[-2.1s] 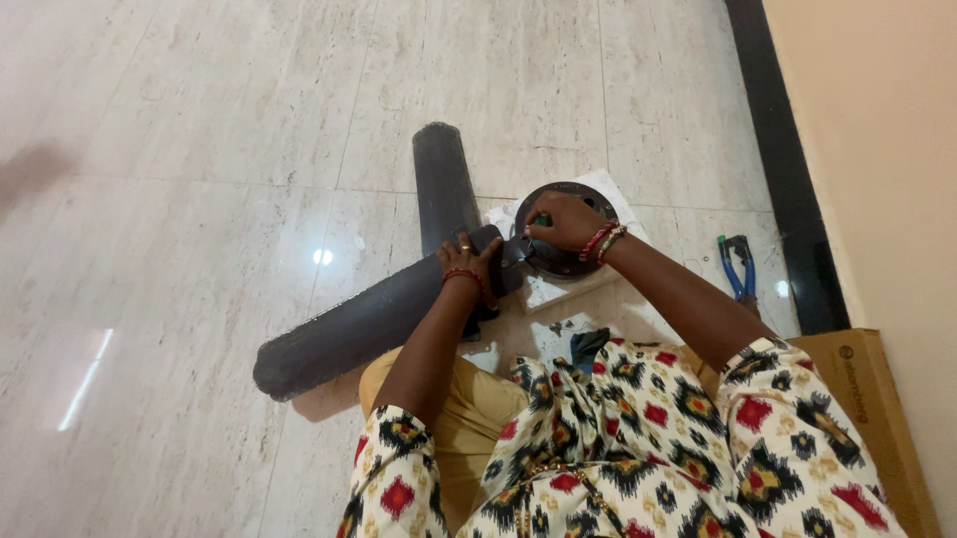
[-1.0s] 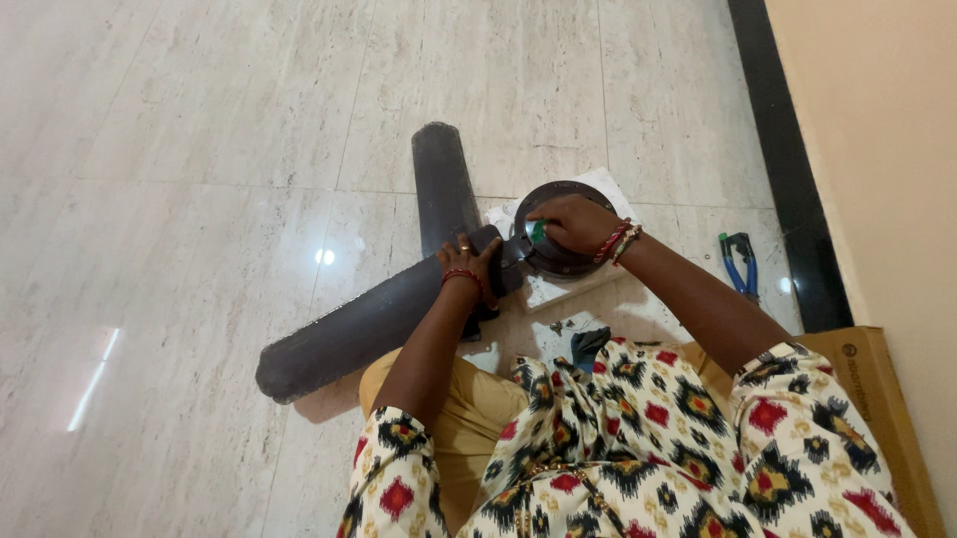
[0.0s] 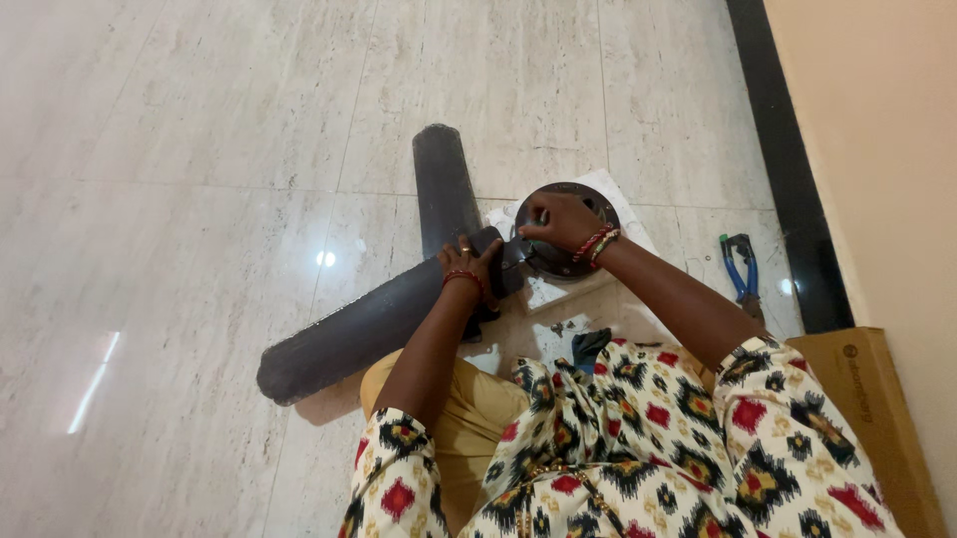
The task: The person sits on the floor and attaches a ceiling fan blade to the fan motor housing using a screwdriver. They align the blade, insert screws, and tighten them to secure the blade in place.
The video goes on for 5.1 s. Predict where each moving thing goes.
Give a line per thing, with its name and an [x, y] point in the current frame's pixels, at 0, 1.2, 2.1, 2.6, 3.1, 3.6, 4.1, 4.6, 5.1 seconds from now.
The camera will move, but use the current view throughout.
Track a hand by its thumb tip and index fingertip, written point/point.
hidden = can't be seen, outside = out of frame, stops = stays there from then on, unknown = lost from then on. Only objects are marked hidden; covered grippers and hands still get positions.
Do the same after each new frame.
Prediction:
right hand: [522, 232]/[536, 220] [525, 229]/[525, 221] [519, 234]/[521, 220] [535, 232]/[523, 216] [514, 228]/[534, 216] [534, 229]/[526, 216] [540, 228]/[531, 211] [519, 226]/[536, 210] [522, 227]/[514, 201]

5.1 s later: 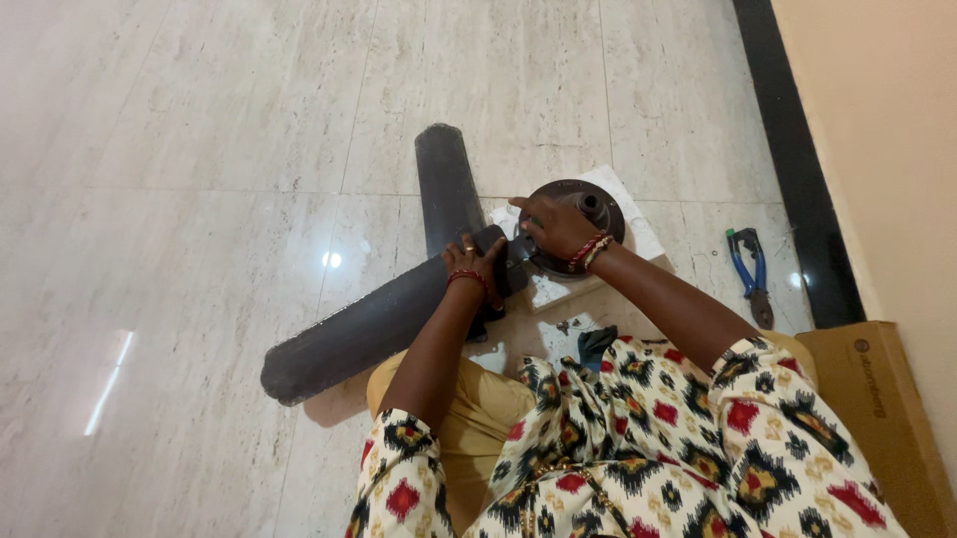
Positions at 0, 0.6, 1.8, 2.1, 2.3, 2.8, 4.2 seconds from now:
right hand: [525, 228]/[516, 201] [539, 227]/[532, 203] [537, 235]/[542, 216] [529, 227]/[543, 215] [523, 229]/[520, 215] [529, 233]/[517, 219] [527, 235]/[515, 224]

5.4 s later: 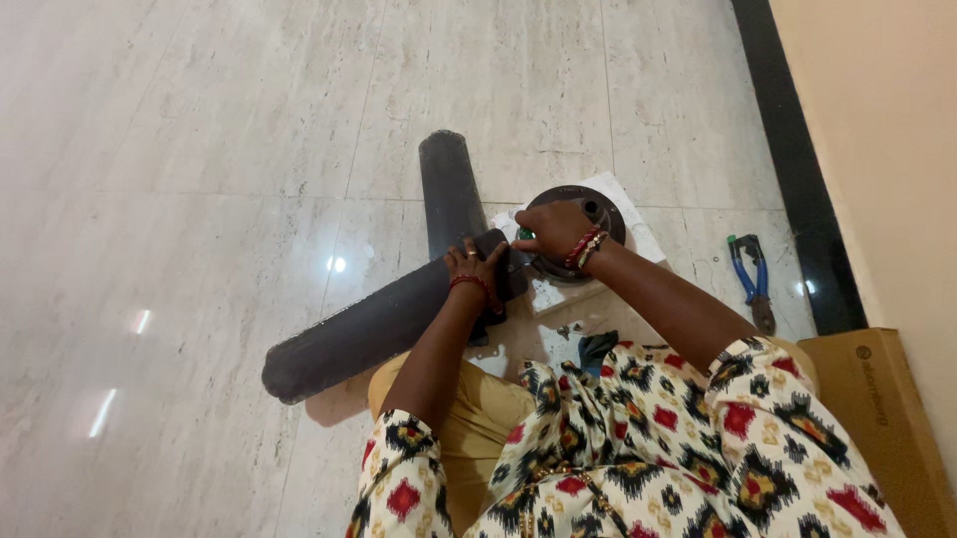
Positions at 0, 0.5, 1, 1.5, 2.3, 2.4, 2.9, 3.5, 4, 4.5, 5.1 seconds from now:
right hand: [515, 245]/[531, 228] [525, 239]/[521, 223] [530, 250]/[514, 226] [534, 250]/[513, 230] [534, 237]/[524, 224] [533, 235]/[528, 220] [531, 238]/[527, 223] [545, 234]/[537, 220] [549, 235]/[537, 222] [549, 235]/[537, 221] [542, 226]/[543, 213]

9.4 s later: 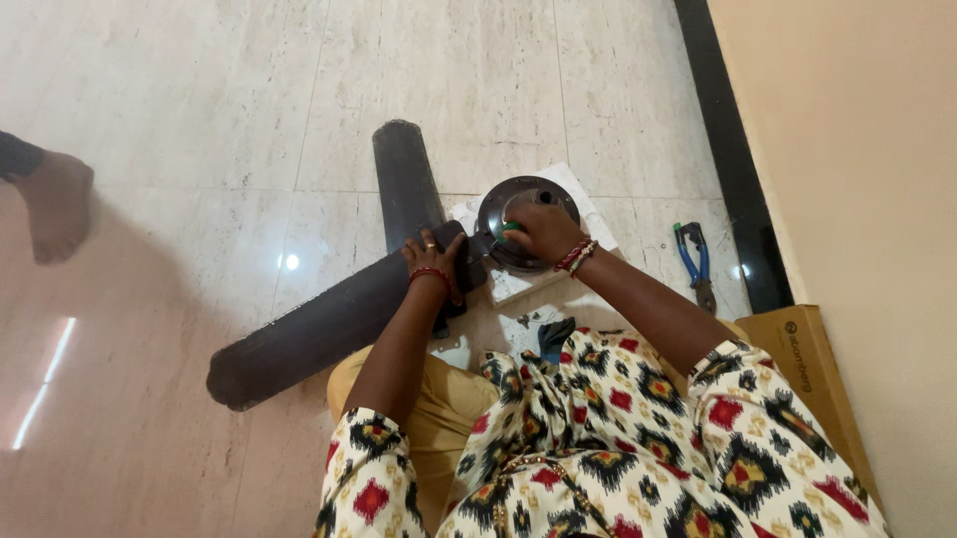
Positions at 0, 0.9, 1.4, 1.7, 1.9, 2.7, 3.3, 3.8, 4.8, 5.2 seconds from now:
green-handled screwdriver: [505, 233] [505, 232] [502, 233] [500, 232] [493, 234] [491, 226] [489, 226] [494, 225] [498, 217] [497, 216]
left hand: [456, 307]/[462, 235] [459, 308]/[463, 236] [461, 309]/[464, 236] [462, 308]/[465, 235] [475, 291]/[466, 230] [497, 227]/[484, 220] [499, 231]/[485, 220] [500, 227]/[485, 219] [501, 217]/[486, 212] [501, 217]/[488, 210]
right hand: [505, 236]/[509, 223] [512, 231]/[510, 218] [506, 232]/[505, 216] [504, 234]/[497, 216] [500, 237]/[486, 213] [502, 227]/[484, 209] [504, 230]/[486, 213] [501, 227]/[487, 209] [501, 216]/[482, 201] [504, 214]/[485, 200]

